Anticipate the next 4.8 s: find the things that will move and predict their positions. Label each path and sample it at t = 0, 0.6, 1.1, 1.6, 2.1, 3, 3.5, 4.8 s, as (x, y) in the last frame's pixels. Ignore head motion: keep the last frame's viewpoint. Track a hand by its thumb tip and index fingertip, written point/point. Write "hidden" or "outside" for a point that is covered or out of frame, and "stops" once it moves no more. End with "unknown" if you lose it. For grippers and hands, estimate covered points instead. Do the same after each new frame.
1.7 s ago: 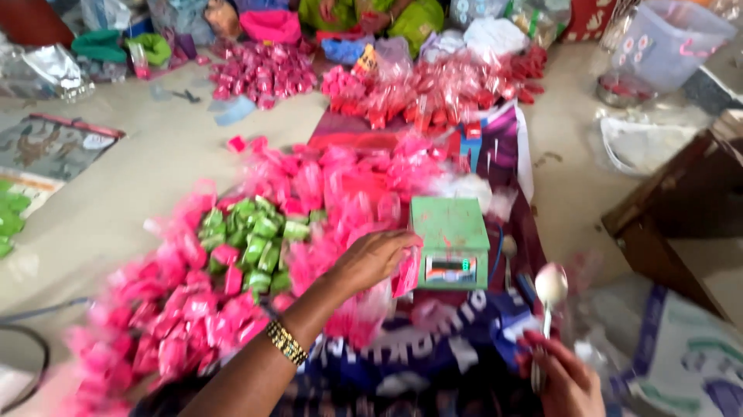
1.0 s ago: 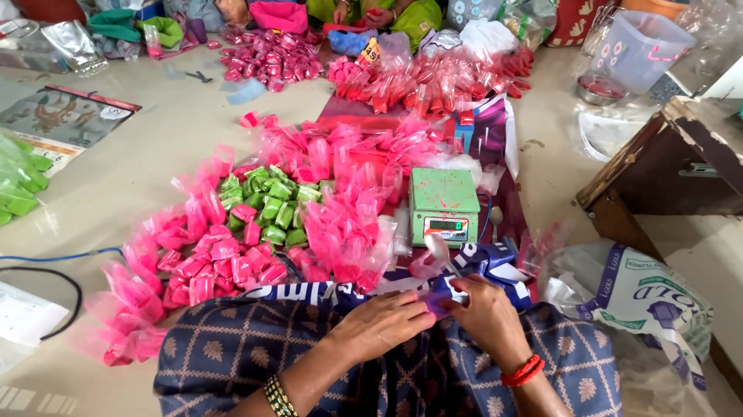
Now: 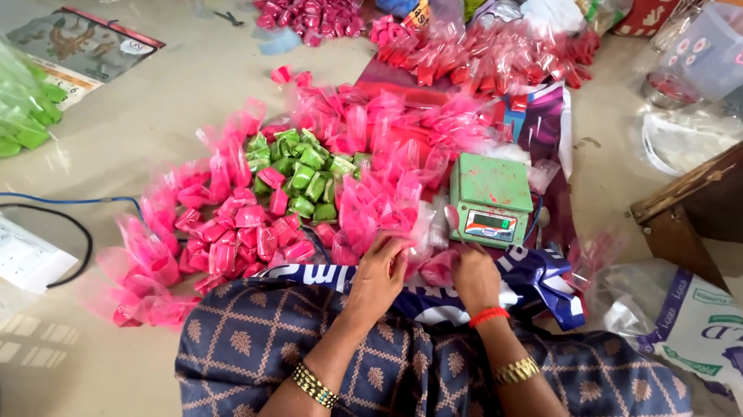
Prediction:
steel spoon: (455, 229) (385, 244) (374, 238) (374, 241) (374, 244) (393, 248) (398, 252) (376, 253)
clear packet of pink powder: (401, 253) hidden hidden (388, 264) (390, 264) (413, 263) (411, 270) (435, 262)
nearly empty pink-stained plastic pouch: (439, 269) (439, 268) (446, 248) (432, 274) (436, 262) (430, 226) (436, 235) hidden
left hand: (405, 253)/(410, 242) (389, 245)/(399, 252) (375, 238)/(381, 245) (374, 244)/(381, 249) (378, 250)/(381, 251) (405, 248)/(406, 249) (412, 257)/(413, 261) (387, 252)/(390, 253)
right hand: (453, 257)/(456, 253) (430, 269)/(431, 259) (461, 241)/(459, 229) (440, 260)/(441, 253) (444, 257)/(440, 253) (451, 206)/(449, 207) (461, 212)/(459, 209) (443, 246)/(443, 241)

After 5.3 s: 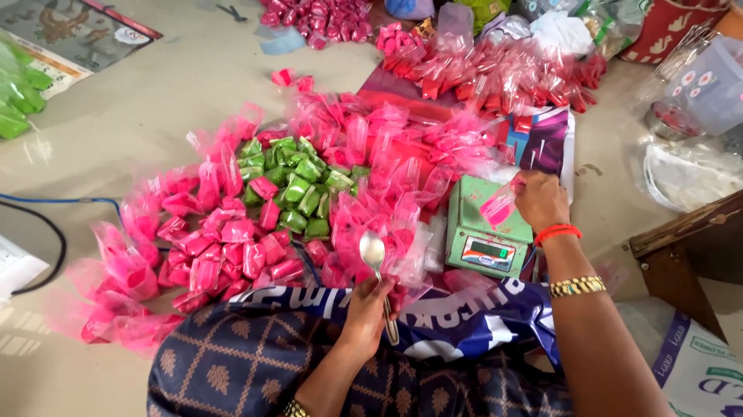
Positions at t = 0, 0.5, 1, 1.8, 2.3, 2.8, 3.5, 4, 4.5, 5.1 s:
steel spoon: (380, 280) (389, 275) (412, 285) (642, 298) (605, 279) (556, 282) hidden hidden hidden hidden
clear packet of pink powder: (499, 205) (516, 182) stops
nearly empty pink-stained plastic pouch: (467, 283) (467, 283) (467, 283) (484, 267) (478, 265) (461, 236) (491, 237) (503, 249) (519, 249) (517, 260)
left hand: (389, 280)/(394, 284) (395, 273)/(404, 276) (415, 286)/(430, 287) (490, 278)/(492, 272) (463, 259)/(474, 248) (434, 222)/(442, 215) (452, 219)/(460, 211) (464, 236)/(476, 220) (472, 236)/(487, 215) (480, 246)/(492, 227)
right hand: (519, 190)/(514, 184) (519, 228)/(516, 209) (424, 341)/(423, 321) (616, 323)/(613, 312) (592, 315)/(584, 303) (552, 312)/(545, 302) (546, 270)/(545, 261) (561, 272)/(557, 267) (596, 272)/(587, 265) (581, 285)/(577, 278)

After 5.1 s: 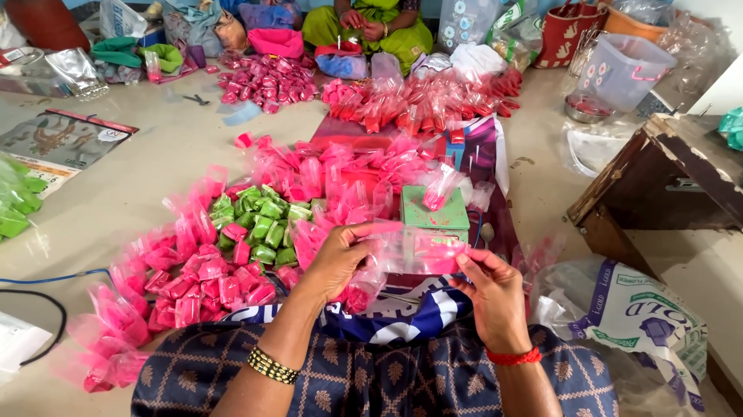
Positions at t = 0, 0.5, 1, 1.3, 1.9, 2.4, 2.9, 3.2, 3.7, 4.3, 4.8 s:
clear packet of pink powder: (438, 191) (438, 191) (439, 202) (436, 201) (415, 279) (412, 285) (409, 284) (410, 284) (411, 285) (415, 287) (410, 291)
nearly empty pink-stained plastic pouch: (420, 250) (515, 226) (527, 229) (528, 231) (476, 257) (452, 279) (450, 277) (450, 279) (447, 274) (435, 272) (420, 274)
left hand: (381, 244)/(391, 227) (407, 217)/(410, 208) (451, 168)/(447, 168) (432, 181)/(433, 178) (410, 277)/(412, 267) (410, 285)/(410, 265) (410, 284)/(406, 263) (407, 285)/(411, 261) (409, 290)/(410, 268) (416, 295)/(414, 266) (408, 292)/(413, 280)
right hand: (466, 258)/(463, 253) (548, 255)/(547, 252) (562, 256)/(560, 253) (564, 258)/(563, 255) (508, 268)/(507, 264) (488, 276)/(483, 272) (483, 274)/(477, 269) (483, 275)/(476, 270) (478, 270)/(470, 259) (460, 265)/(453, 254) (439, 267)/(430, 256)

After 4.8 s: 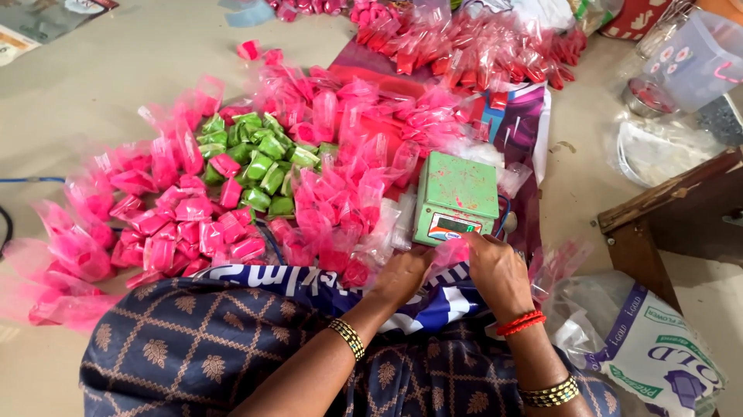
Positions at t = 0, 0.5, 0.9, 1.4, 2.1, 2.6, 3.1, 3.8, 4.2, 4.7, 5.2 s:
clear packet of pink powder: (431, 265) (419, 266) (422, 264) (424, 265) (417, 273) (414, 271) (427, 263) (424, 271) (419, 269) (428, 269) (437, 262)
nearly empty pink-stained plastic pouch: (450, 253) (443, 258) (509, 244) (506, 237) (448, 257) (449, 261) (525, 257) (474, 260) (456, 255) (463, 253) (541, 258)
left hand: (426, 266)/(435, 254) (415, 266)/(416, 245) (409, 272)/(412, 252) (412, 273)/(411, 257) (407, 274)/(409, 256) (406, 274)/(408, 256) (407, 276)/(411, 260) (408, 280)/(412, 263) (406, 279)/(409, 262) (415, 284)/(419, 242) (412, 283)/(416, 247)
right hand: (476, 250)/(466, 235) (463, 244)/(461, 227) (488, 260)/(492, 228) (481, 268)/(483, 235) (462, 258)/(466, 258) (482, 259)/(476, 249) (560, 269)/(555, 265) (510, 255)/(509, 250) (491, 252)/(490, 241) (490, 256)/(494, 252) (577, 276)/(573, 269)

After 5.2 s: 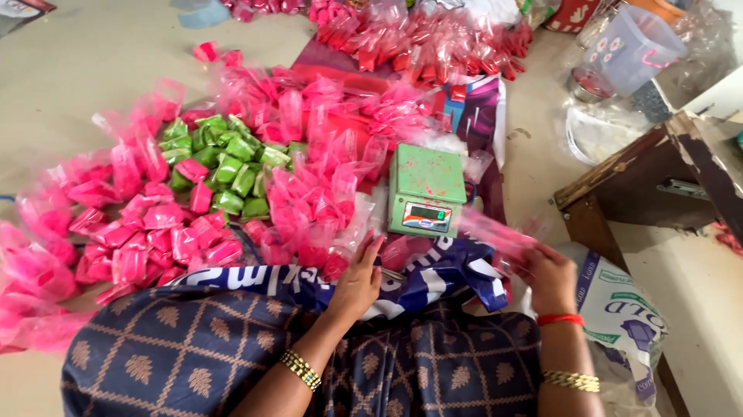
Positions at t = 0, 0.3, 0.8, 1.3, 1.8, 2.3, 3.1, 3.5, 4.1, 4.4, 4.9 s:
steel spoon: (392, 276) (392, 276) (392, 276) (392, 276) hidden hidden hidden hidden hidden hidden (373, 256)
clear packet of pink powder: (398, 251) (398, 251) (398, 251) (396, 245) (396, 242) (394, 247) (418, 229) (419, 243) stops
nearly empty pink-stained plastic pouch: (497, 235) (542, 234) (533, 230) stops
clear packet of pink powder: hidden hidden hidden hidden hidden (385, 124) (379, 192) (372, 252) (330, 271) (337, 272) (346, 272)
left hand: (377, 269)/(379, 234) (379, 268)/(379, 238) (368, 273)/(373, 249) (363, 261)/(366, 239) (382, 139)/(380, 133) (394, 131)/(393, 132) (383, 168)/(379, 168) (363, 241)/(356, 238) (319, 259)/(313, 256) (328, 264)/(324, 264) (343, 262)/(338, 260)
right hand: (528, 248)/(525, 242) (553, 255)/(543, 253) (409, 253)/(413, 237) (412, 248)/(415, 238) (403, 247)/(405, 237) (402, 257)/(406, 245) (427, 237)/(429, 229) (403, 262)/(403, 262) (380, 261)/(380, 258) (365, 267)/(368, 263) (368, 258)/(376, 252)

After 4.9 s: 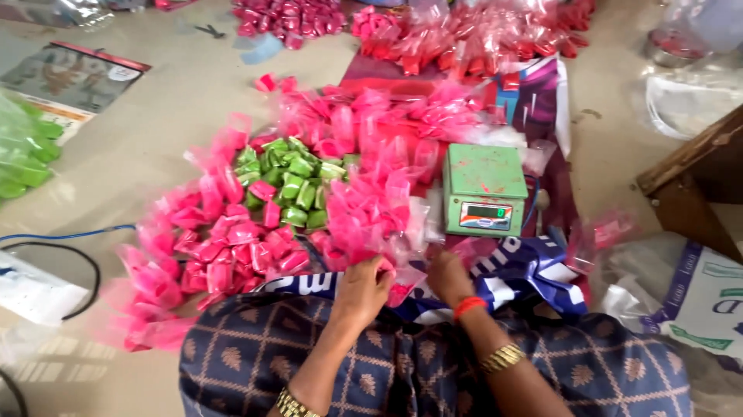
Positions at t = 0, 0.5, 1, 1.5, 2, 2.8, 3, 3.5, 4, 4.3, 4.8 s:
steel spoon: (430, 264) (478, 250) (450, 279) (450, 272) (450, 274) (461, 269) (460, 265) (467, 268) stops
clear packet of pink powder: (401, 281) (423, 268) (427, 279) (425, 275) (415, 282) (420, 276) stops
left hand: (397, 272)/(393, 270) (418, 260)/(417, 261) (419, 262)/(419, 261) (415, 265)/(417, 259) (399, 280)/(401, 275) (405, 278)/(405, 277) (406, 278)/(405, 276) (408, 275)/(407, 274) stops
right hand: (424, 266)/(432, 260) (501, 264)/(502, 252) (460, 286)/(457, 277) (456, 272)/(456, 265) (463, 275)/(459, 268) (486, 273)/(481, 271) (485, 271)/(482, 268) (496, 275)/(491, 271) (499, 275)/(494, 272) stops

